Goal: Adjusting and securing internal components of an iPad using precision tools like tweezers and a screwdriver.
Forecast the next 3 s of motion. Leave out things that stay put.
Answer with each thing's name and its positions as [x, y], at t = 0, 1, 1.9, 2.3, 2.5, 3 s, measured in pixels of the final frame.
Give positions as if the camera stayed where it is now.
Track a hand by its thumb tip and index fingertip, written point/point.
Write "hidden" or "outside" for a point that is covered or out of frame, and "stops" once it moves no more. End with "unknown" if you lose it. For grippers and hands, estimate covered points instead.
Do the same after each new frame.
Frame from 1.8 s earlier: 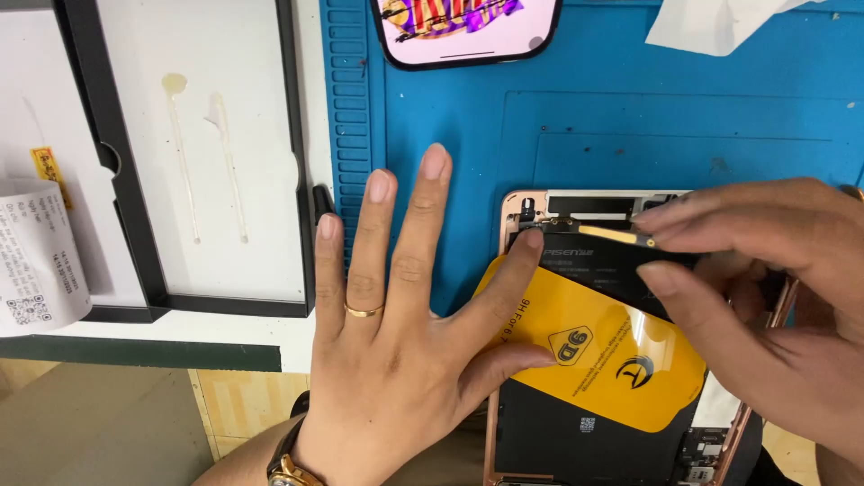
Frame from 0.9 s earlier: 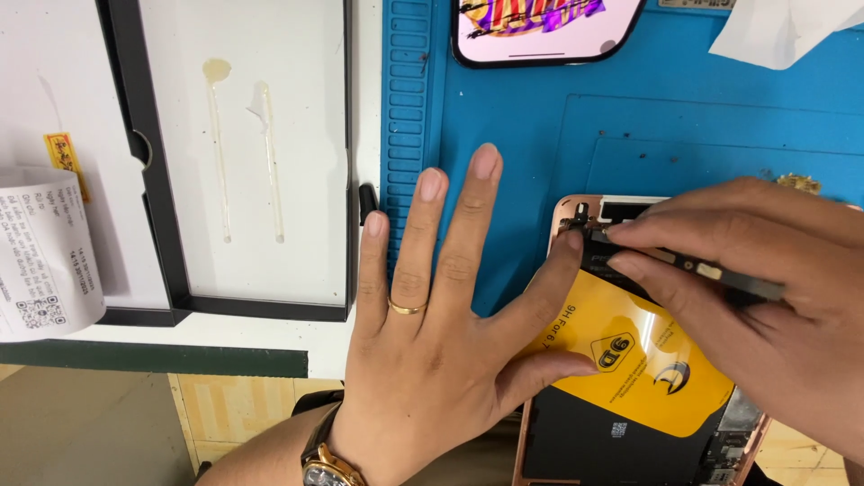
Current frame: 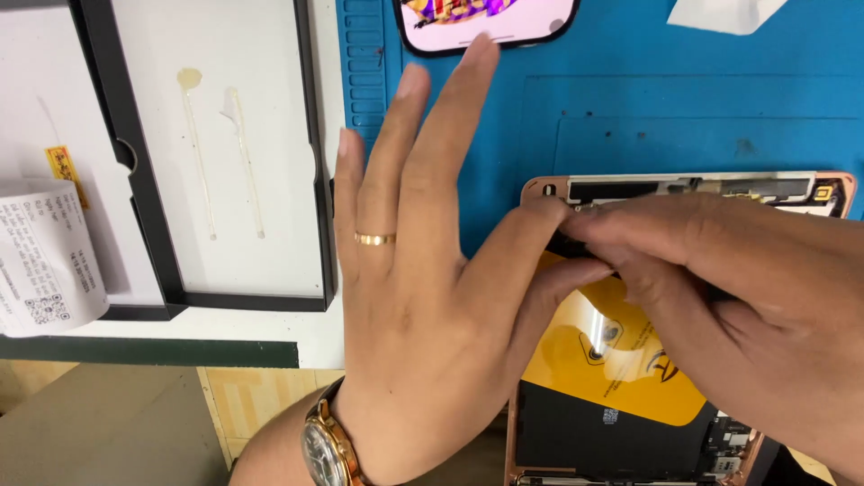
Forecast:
yellow 9D screen protector card: [607, 340] [609, 389] stops
black flex cable with gold contacts: [570, 232] [658, 217] [642, 206] stops
long silver metal bracket: hidden hidden [685, 215] [685, 215] [685, 215] [714, 209]
left hand: [592, 238]/[556, 217] [650, 437]/[609, 205] [623, 328]/[620, 281] [586, 469]/[614, 409] [582, 468]/[614, 411] [724, 393]/[736, 227]
right hand: [614, 266]/[603, 212] [703, 232]/[709, 200] outside outside outside [830, 281]/[834, 220]

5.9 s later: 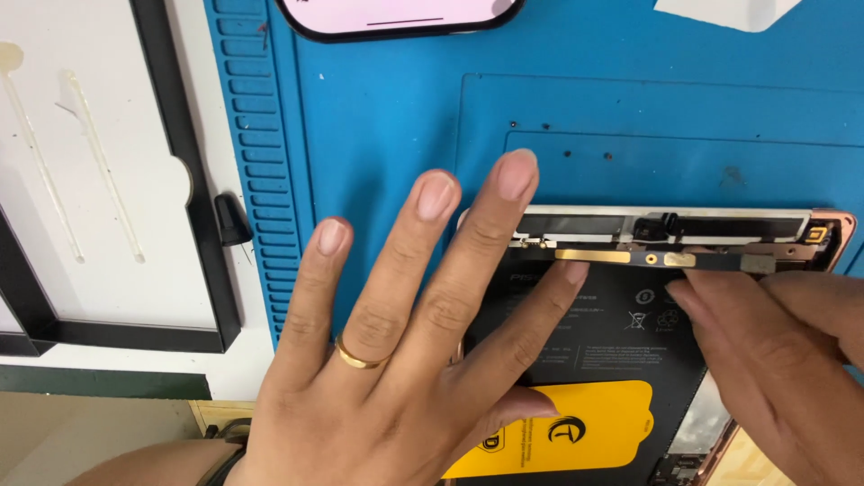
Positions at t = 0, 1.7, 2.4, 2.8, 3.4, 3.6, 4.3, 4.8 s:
black flex cable with gold contacts: [645, 258] hidden [620, 219] [600, 231] [660, 198] [615, 198] stops
long silver metal bracket: [702, 257] [686, 278] [702, 260] [715, 264] [671, 241] stops
metal tweezers with orange taped end: [851, 259] [851, 259] [851, 259] [851, 259] [851, 259] [851, 259] [829, 289] [808, 319]
left hand: [566, 402]/[588, 249] [525, 280]/[547, 253] [557, 289]/[593, 244] [566, 307]/[616, 244] [667, 310]/[633, 307] [709, 378]/[679, 385] [599, 370]/[596, 315] [550, 300]/[594, 271]

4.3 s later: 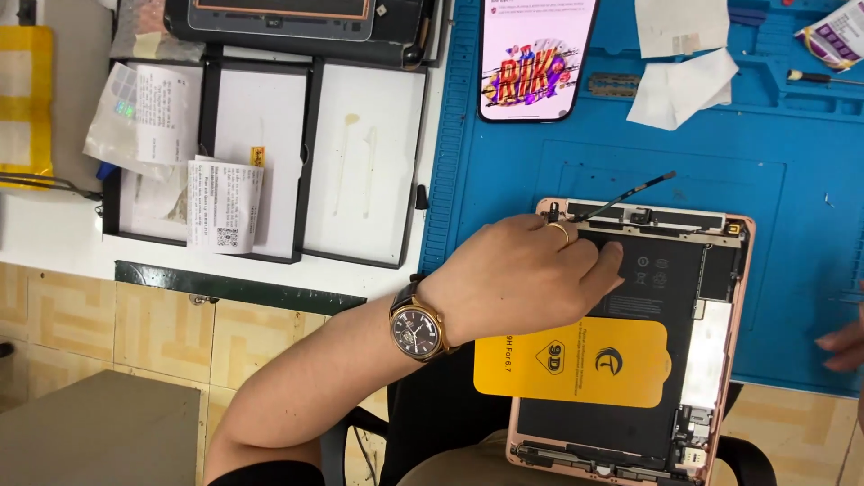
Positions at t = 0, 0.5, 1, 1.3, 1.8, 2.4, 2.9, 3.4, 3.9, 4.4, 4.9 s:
long silver metal bracket: [655, 234] [655, 234] [637, 233] [637, 233] [639, 232] [637, 230] [639, 232] [640, 235] [638, 227] [636, 230] [631, 231]
metal tweezers with orange taped end: [770, 281] [733, 277] [705, 307] [710, 318] [702, 317] [712, 327] [718, 339] [722, 340] [727, 295] [705, 271] [703, 280]
left hand: [613, 277]/[609, 248] [586, 240]/[607, 228] [596, 240]/[607, 221] [596, 238]/[608, 220] [599, 237]/[608, 220] [591, 233]/[608, 218] [601, 238]/[609, 220] [594, 241]/[615, 226] [609, 220]/[601, 226] [613, 229]/[606, 231] [610, 231]/[603, 234]

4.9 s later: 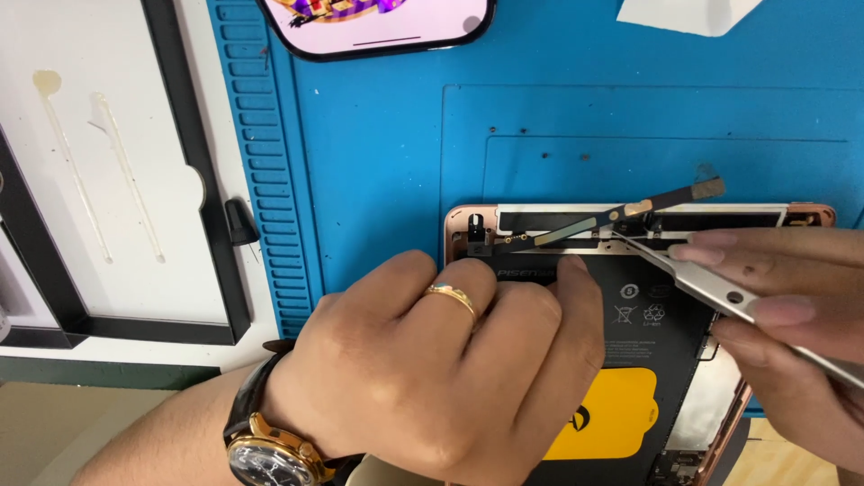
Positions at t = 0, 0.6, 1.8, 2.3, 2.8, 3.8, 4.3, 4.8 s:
long silver metal bracket: [635, 247] [634, 249] [644, 249] [651, 250] [652, 258] [628, 258] [638, 253] [635, 240]
metal tweezers with orange taped end: [745, 304] [766, 256] [754, 318] hidden hidden [708, 387] [663, 382] [644, 345]
left hand: [596, 303]/[582, 285] [599, 301]/[587, 278] [588, 314]/[610, 267] [585, 303]/[613, 255] [616, 409]/[679, 274] [567, 399]/[544, 277] [556, 398]/[538, 274] outside/[469, 330]
right hand: [730, 345]/[696, 272] [765, 277]/[734, 225] [745, 355]/[748, 291] unknown

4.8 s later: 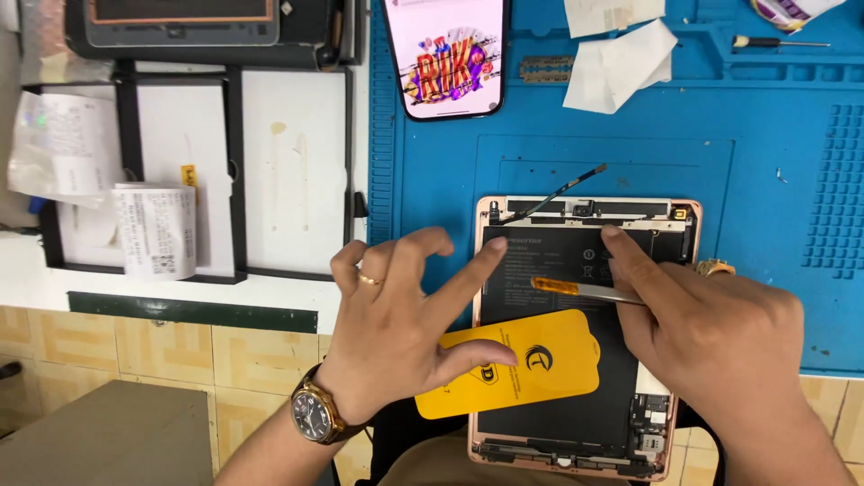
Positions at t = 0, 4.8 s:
long silver metal bracket: [594, 224] [607, 244]

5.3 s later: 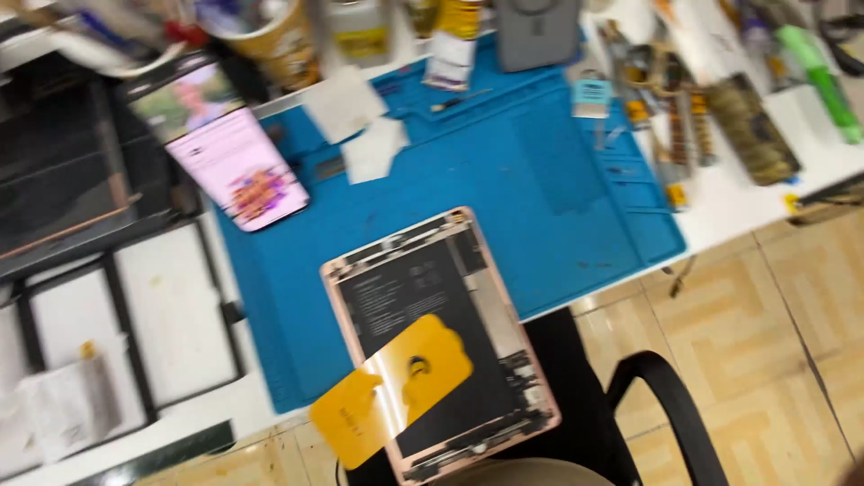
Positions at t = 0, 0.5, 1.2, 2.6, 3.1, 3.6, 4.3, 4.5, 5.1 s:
orange precision screwdriver: [701, 124] [701, 124] [712, 142] [656, 244] [598, 166] [534, 167] [397, 170] stops

